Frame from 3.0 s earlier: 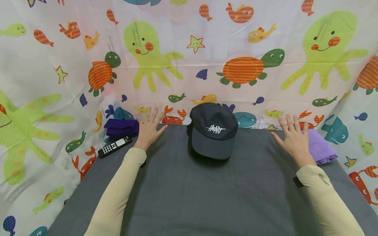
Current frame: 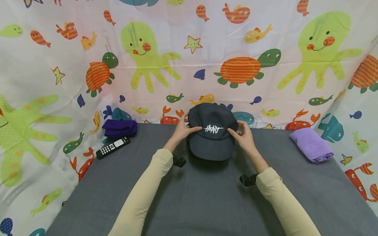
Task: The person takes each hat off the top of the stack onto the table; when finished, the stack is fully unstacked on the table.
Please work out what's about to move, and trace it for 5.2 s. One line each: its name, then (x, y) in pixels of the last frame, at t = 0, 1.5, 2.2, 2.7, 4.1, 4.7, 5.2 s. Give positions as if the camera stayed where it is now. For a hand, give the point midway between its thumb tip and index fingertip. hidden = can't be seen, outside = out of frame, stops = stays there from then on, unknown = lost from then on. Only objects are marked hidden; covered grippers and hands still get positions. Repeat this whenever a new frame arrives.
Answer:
dark gray cap with white lettering: (212, 131) (193, 139) (178, 148) (167, 155) (157, 158) stops
left hand: (196, 119) (177, 128) (162, 137) (152, 144) (143, 147) (144, 154) (149, 170)
right hand: (233, 125) (215, 132) (199, 139) (188, 145) (178, 151) (177, 157) (171, 169)

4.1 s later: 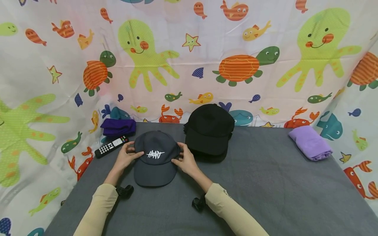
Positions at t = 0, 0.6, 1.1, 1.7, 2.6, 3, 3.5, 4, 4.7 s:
dark gray cap with white lettering: (156, 157) (157, 157) (158, 157) (157, 157) (158, 149) (158, 145) (159, 140) (160, 137) (161, 135)
left hand: (141, 146) (143, 153) (147, 169) (148, 173) (149, 165) (149, 161) (151, 155) (150, 152) (151, 150)
right hand: (177, 150) (175, 156) (170, 168) (169, 170) (170, 163) (171, 159) (172, 154) (172, 151) (172, 149)

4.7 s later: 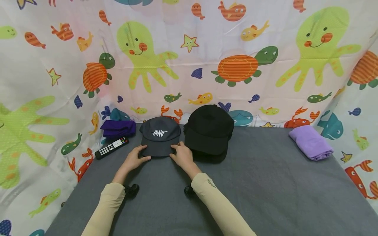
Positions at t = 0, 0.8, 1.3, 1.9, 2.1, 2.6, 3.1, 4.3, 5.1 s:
left hand: (151, 151) (151, 150) (153, 150) (162, 147) (166, 146) (177, 144) (186, 143) (194, 131) (194, 130)
right hand: (172, 149) (172, 151) (173, 152) (177, 154) (177, 155) (182, 157) (199, 151) (224, 135) (223, 134)

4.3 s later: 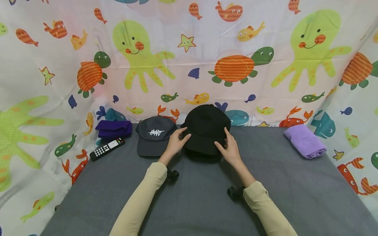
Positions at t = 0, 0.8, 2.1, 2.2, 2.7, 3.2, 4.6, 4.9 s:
plain black cap: (205, 130) (206, 129) (207, 130) (207, 131) (212, 134) (219, 143) (251, 159) (257, 164)
left hand: (191, 130) (191, 130) (191, 131) (191, 132) (194, 137) (202, 143) (231, 158) (237, 164)
right hand: (221, 135) (220, 134) (223, 132) (224, 132) (229, 135) (238, 140) (272, 156) (278, 162)

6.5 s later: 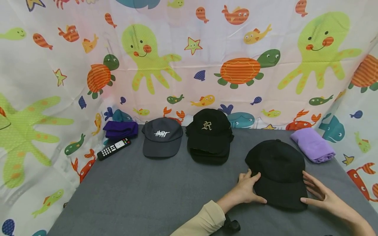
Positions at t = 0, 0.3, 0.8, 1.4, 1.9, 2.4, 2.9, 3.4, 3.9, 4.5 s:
plain black cap: (277, 174) (277, 174) (276, 172) (276, 167) (276, 161) (274, 155) (272, 149) (270, 146) stops
left hand: (264, 185) (264, 185) (264, 184) (263, 180) (262, 174) (260, 168) (259, 162) (257, 158) unknown
right hand: (302, 182) (301, 187) (299, 188) (298, 185) (296, 179) (294, 172) (293, 166) (293, 164) stops

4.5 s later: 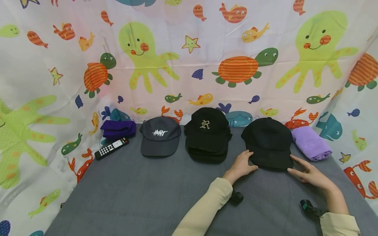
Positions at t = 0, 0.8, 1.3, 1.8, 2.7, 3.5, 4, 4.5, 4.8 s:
left hand: (256, 159) (253, 157) (240, 151) (224, 146) (204, 138) (197, 132) (196, 131) (195, 129) (194, 128)
right hand: (290, 162) (283, 155) (268, 151) (254, 150) (231, 141) (225, 135) (224, 135) (226, 133) (228, 131)

